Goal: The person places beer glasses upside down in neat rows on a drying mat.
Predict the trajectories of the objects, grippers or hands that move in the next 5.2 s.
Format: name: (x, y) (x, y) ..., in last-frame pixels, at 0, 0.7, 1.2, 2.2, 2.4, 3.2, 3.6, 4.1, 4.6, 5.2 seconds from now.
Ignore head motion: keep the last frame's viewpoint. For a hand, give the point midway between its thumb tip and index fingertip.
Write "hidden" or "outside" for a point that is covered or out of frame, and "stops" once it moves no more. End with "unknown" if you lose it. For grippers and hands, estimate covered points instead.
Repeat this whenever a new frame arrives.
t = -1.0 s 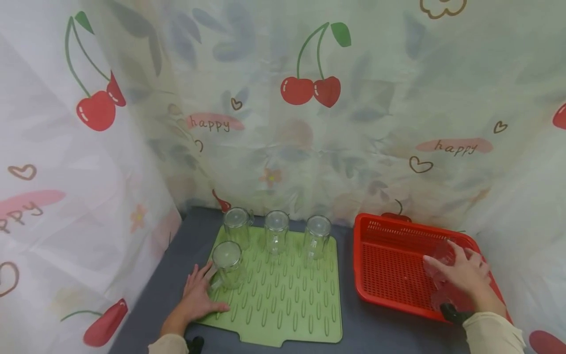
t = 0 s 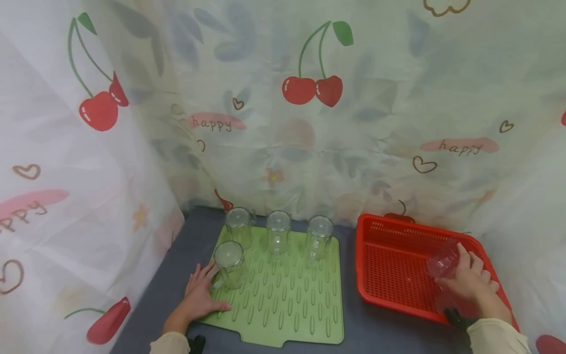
clear glass beer mug: (450, 300) (450, 300) (455, 296) (460, 286) (454, 279) (437, 262) (426, 255) (408, 250) (392, 250) (371, 249)
right hand: (441, 259) (449, 275) (453, 279) (458, 262) (456, 256) (444, 247) (433, 241) (418, 237) (403, 237) (388, 235)

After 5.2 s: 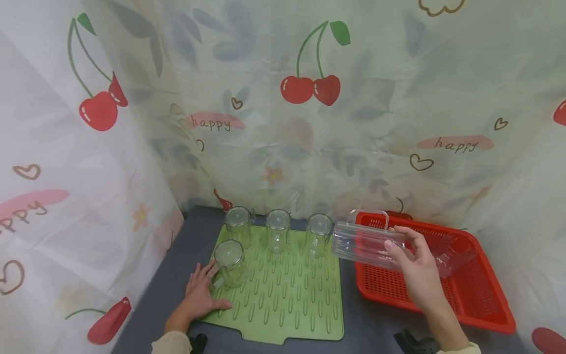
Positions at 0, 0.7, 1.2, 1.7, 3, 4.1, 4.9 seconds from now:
clear glass beer mug: (370, 245) (343, 251) (321, 260) (306, 271) (284, 283) stops
right hand: (386, 231) (361, 236) (341, 241) (325, 249) (305, 263) stops

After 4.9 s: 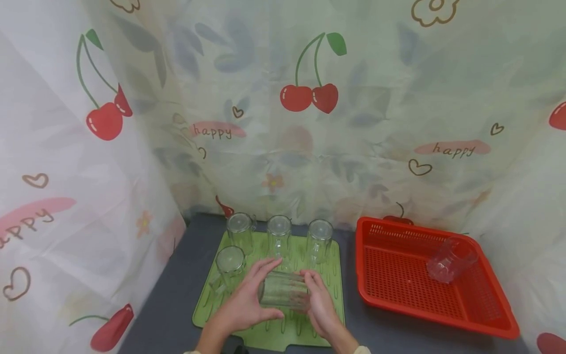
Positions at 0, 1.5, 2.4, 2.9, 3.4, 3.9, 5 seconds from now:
clear glass beer mug: (286, 291) (268, 275) stops
left hand: (284, 282) (283, 271) (287, 267) (289, 265) (285, 265) (273, 259) (226, 260)
right hand: (302, 267) (308, 276) (324, 262) (322, 264) (330, 259) (347, 251) (369, 242)

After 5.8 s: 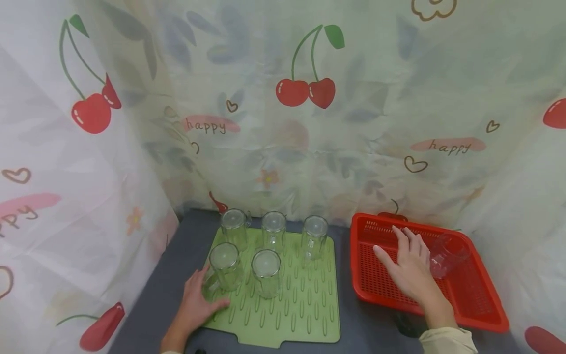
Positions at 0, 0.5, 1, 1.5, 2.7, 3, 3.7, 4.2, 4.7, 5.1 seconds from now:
clear glass beer mug: (447, 258) (447, 258) (447, 258) (447, 258) (447, 258) (447, 258) (429, 265) (426, 265) (419, 264) (408, 262)
right hand: (381, 235) (389, 237) (399, 232) (409, 230) (423, 236) (427, 243) (425, 244) (430, 244) (422, 247) (417, 245)

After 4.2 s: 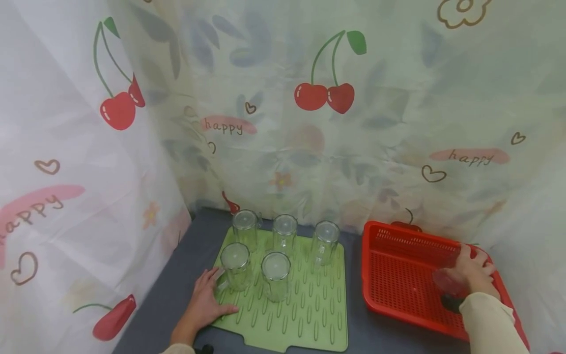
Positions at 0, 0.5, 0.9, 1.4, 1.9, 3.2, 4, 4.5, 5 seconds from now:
clear glass beer mug: (452, 276) (445, 275) (434, 272) (427, 263) (425, 255) hidden (386, 262) (377, 269) (360, 272)
right hand: (445, 256) (437, 258) (432, 256) (427, 254) (420, 246) (399, 239) (387, 243) (378, 246) (368, 248)

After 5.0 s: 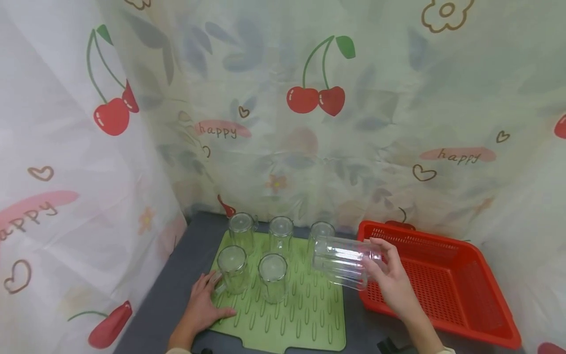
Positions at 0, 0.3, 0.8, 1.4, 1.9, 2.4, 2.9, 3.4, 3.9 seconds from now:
clear glass beer mug: (346, 260) (337, 261) (325, 267) (323, 268) (321, 271) (315, 277) stops
left hand: (231, 285) (231, 285) (229, 284) (220, 256) (250, 250) (304, 266) (317, 271) (320, 272) (323, 270)
right hand: (363, 246) (356, 249) (346, 254) (346, 253) (344, 256) (336, 259) (333, 262) (330, 264) (344, 259)

